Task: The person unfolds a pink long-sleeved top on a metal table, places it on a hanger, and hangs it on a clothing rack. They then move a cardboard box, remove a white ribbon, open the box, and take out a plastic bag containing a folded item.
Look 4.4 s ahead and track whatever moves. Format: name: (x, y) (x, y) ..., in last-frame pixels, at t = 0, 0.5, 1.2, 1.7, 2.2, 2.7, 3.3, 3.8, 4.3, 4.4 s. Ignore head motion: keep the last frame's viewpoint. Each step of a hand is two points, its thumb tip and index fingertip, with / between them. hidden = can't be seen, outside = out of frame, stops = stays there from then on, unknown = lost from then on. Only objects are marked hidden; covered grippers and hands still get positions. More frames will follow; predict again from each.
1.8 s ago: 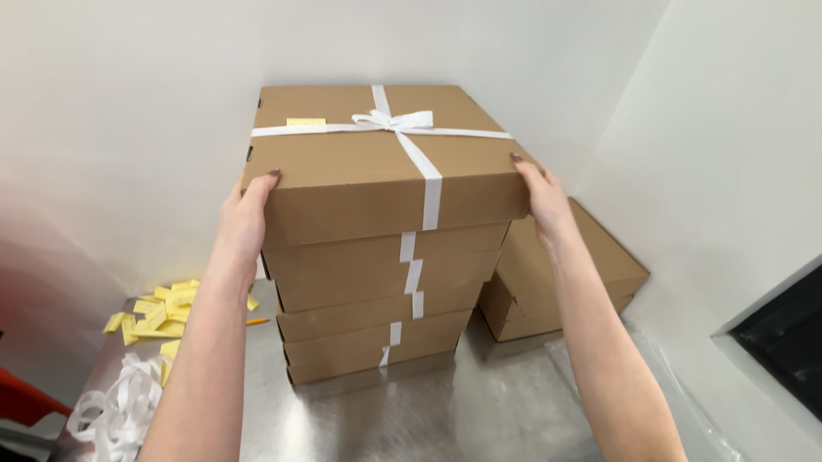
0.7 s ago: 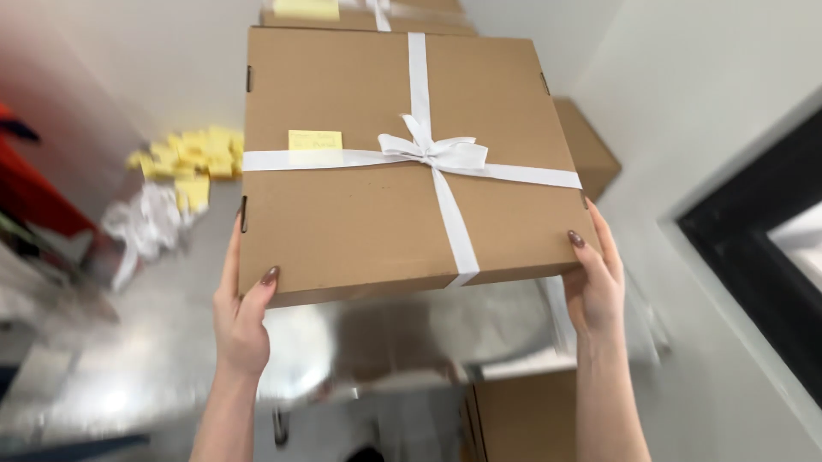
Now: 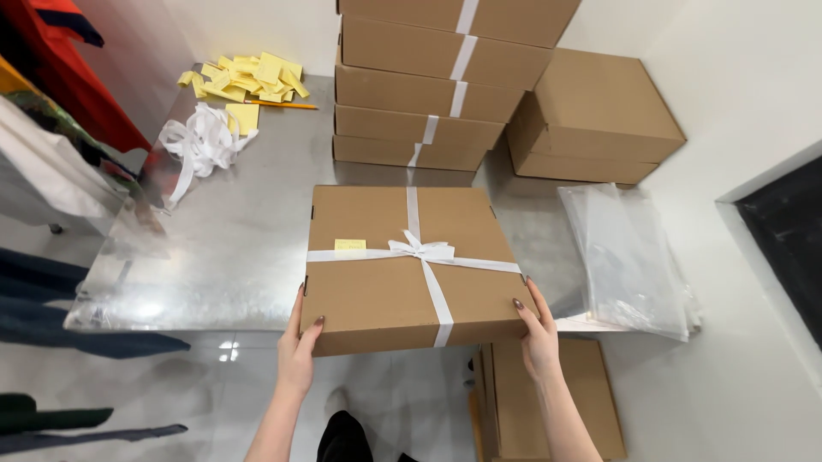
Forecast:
flat brown cardboard box: (414, 263) (399, 224) stops
small folded yellow note: (349, 245) (337, 186) (340, 191) (324, 164) (273, 129) (255, 94) (253, 106) stops
long white ribbon: (420, 252) (405, 217) (407, 223) (407, 223) (407, 223) (407, 223) (407, 223) (402, 221) (403, 210) (403, 200)
left hand: (319, 321)/(301, 287) (311, 233)/(299, 219) (337, 213)/(321, 188) (319, 178)/(323, 183) (269, 134)/(275, 145) (262, 108)/(270, 114) (282, 96)/(286, 122) (374, 212)/(374, 187) (385, 224)/(385, 199) (386, 223)/(386, 196)
right hand: (518, 305)/(526, 279) (469, 246)/(496, 242) (351, 207)/(357, 201) (334, 175)/(337, 174) (345, 163)/(341, 165) (367, 166)/(366, 168) (390, 164)/(386, 160) (395, 203)/(401, 197) (419, 140)/(420, 138) (421, 110)/(423, 108)

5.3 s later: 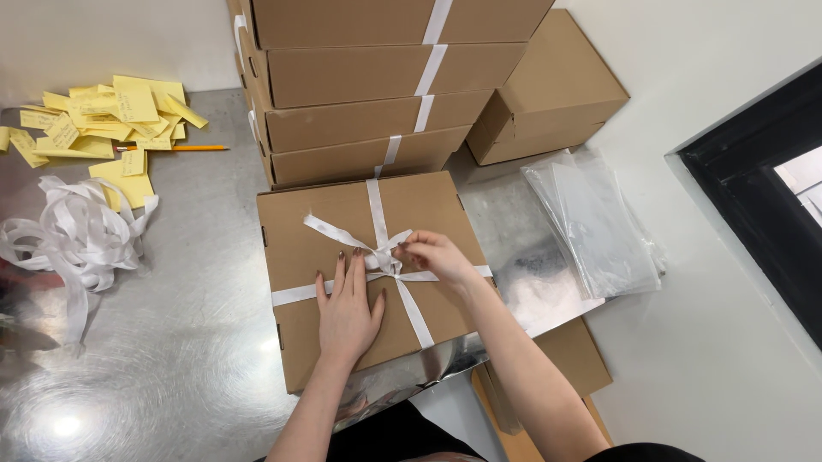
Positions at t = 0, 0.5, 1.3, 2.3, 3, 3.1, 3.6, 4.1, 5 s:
long white ribbon: (387, 259) (384, 257) (393, 274) (389, 280) stops
left hand: (380, 293)/(360, 254) (378, 296)/(358, 256) (378, 295)/(360, 257) (383, 290)/(385, 281) (382, 289)/(385, 287) (381, 289)/(385, 287) (381, 281)/(384, 285) (372, 278)/(376, 277) (379, 285)/(382, 287)
right hand: (403, 248)/(400, 250) (393, 265)/(395, 264) (416, 231)/(414, 236) (398, 293)/(398, 280) (402, 289)/(400, 283) stops

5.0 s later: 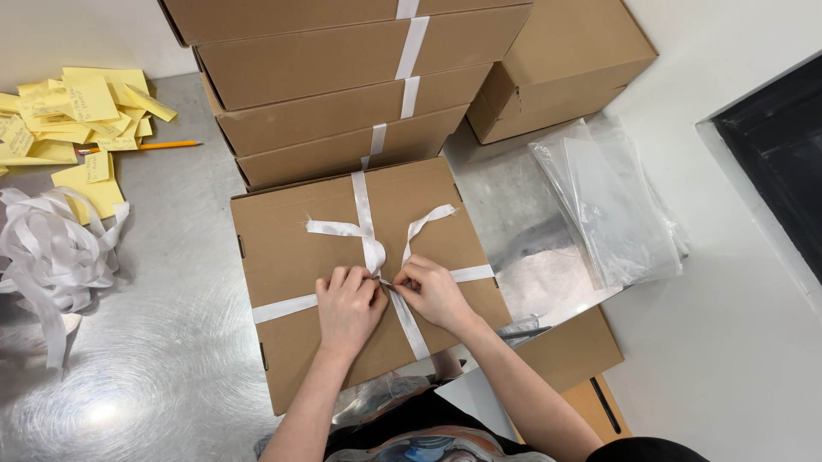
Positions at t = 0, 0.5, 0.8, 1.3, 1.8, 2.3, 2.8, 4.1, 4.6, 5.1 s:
long white ribbon: (381, 278) (381, 279) (379, 277) (379, 277) (380, 278) (380, 277) (386, 276) (403, 282) (378, 275) (347, 285)
left hand: (371, 287)/(374, 289) (369, 286)/(373, 285) (367, 284)/(371, 285) (368, 284)/(370, 285) (370, 283)/(372, 286) (369, 285)/(371, 285) (363, 284)/(365, 284) (352, 281)/(357, 283) (334, 292)/(336, 296) (192, 313)/(189, 307)
right hand: (398, 289)/(397, 287) (399, 290)/(401, 289) (396, 283)/(395, 277) (393, 286)/(389, 283) (392, 286)/(389, 283) (396, 284)/(392, 284) (417, 277)/(412, 272) (446, 251)/(439, 242) (459, 227)/(460, 219) (410, 308)/(415, 306)

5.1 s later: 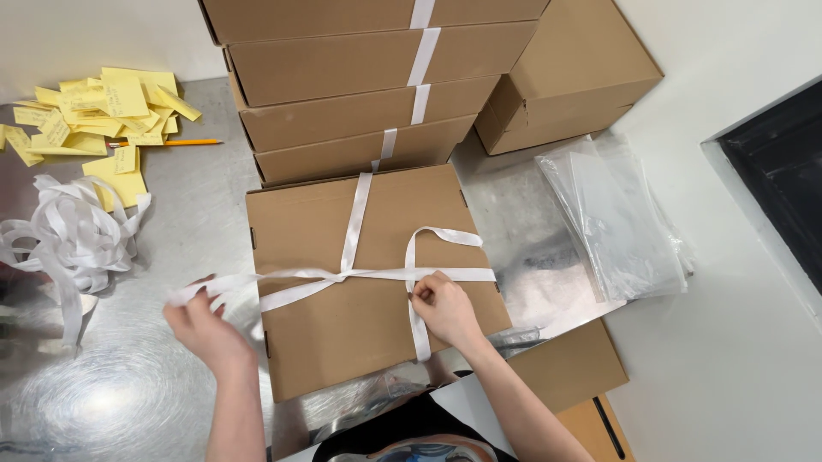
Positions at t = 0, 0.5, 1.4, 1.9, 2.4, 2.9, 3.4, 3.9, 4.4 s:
long white ribbon: (353, 273) (376, 278) (363, 297) (360, 258) (342, 238) (350, 242) (407, 216) (469, 157) (387, 183)
left hand: (207, 288)/(205, 282) (337, 298)/(326, 274) (349, 314)/(336, 308) (306, 312)/(307, 328) (294, 285)/(292, 317) (404, 280)/(389, 216) (422, 236)/(391, 278) (290, 223)/(274, 251) (61, 192)/outside
right hand: (412, 302)/(417, 300) (476, 309)/(468, 296) (401, 282)/(404, 286) (447, 192)/(453, 210) (402, 245)/(402, 261) (339, 169)/(375, 213) (471, 20)/(491, 84) outside (653, 154)/(641, 165)

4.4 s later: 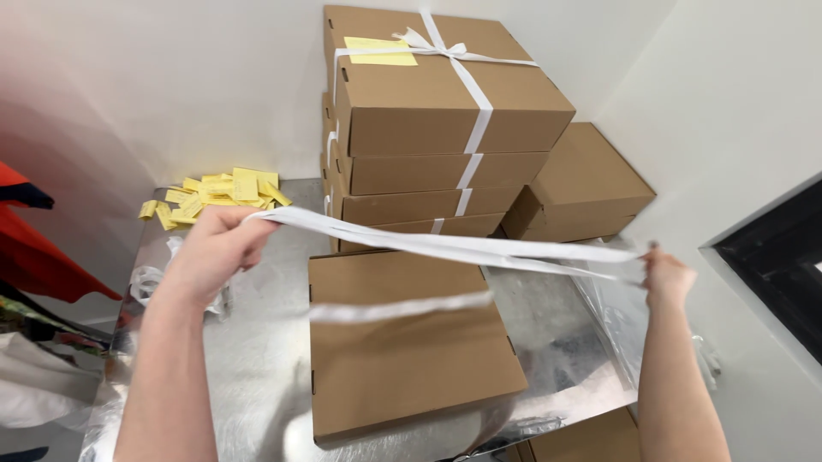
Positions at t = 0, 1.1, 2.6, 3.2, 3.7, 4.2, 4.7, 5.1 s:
long white ribbon: (443, 249) (408, 263) (414, 274) (429, 282) (440, 275) (455, 272) (397, 299) (353, 310)
left hand: (274, 225)/(243, 250) (369, 189)/(391, 201) (391, 271)/(387, 282) (437, 287)/(434, 283) (425, 317)/(404, 255) (425, 338)/(429, 347) (376, 301)/(392, 298) (377, 296)/(378, 293)
right hand: (652, 248)/(643, 257) (398, 308)/(407, 316) (487, 276)/(482, 277) (404, 331)/(396, 291) (414, 275)/(414, 274) (439, 257)/(452, 271) (389, 307)/(393, 292) (370, 342)/(374, 307)

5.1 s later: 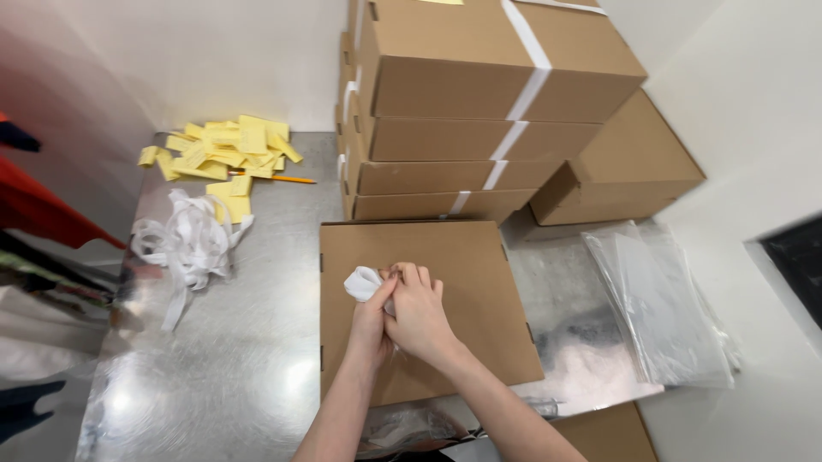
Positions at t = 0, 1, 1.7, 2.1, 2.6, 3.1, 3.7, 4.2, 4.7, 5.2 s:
flat brown cardboard box: (424, 309) (424, 309) (424, 313) (425, 316) (466, 299) (498, 380) (483, 326) (478, 317) (497, 338) (521, 361)
long white ribbon: (367, 286) (164, 240) (197, 254) (197, 254) hidden hidden hidden hidden hidden hidden
left hand: (394, 272)/(394, 267) (227, 250)/(161, 237) (343, 256)/(314, 262) (344, 250)/(319, 261) (312, 289)/(307, 250) (321, 421)/(338, 346) (395, 395)/(386, 363) (417, 402)/(401, 398) (457, 410)/(410, 418) (444, 433)/outside
right hand: (384, 322)/(390, 283) (381, 300)/(373, 295) (479, 237)/(498, 246) (493, 239)/(507, 248) (659, 272)/(594, 242) (712, 375)/(651, 331) (582, 344)/(582, 329) (581, 358)/(573, 365) (607, 370)/(596, 372) (653, 387)/(640, 373)

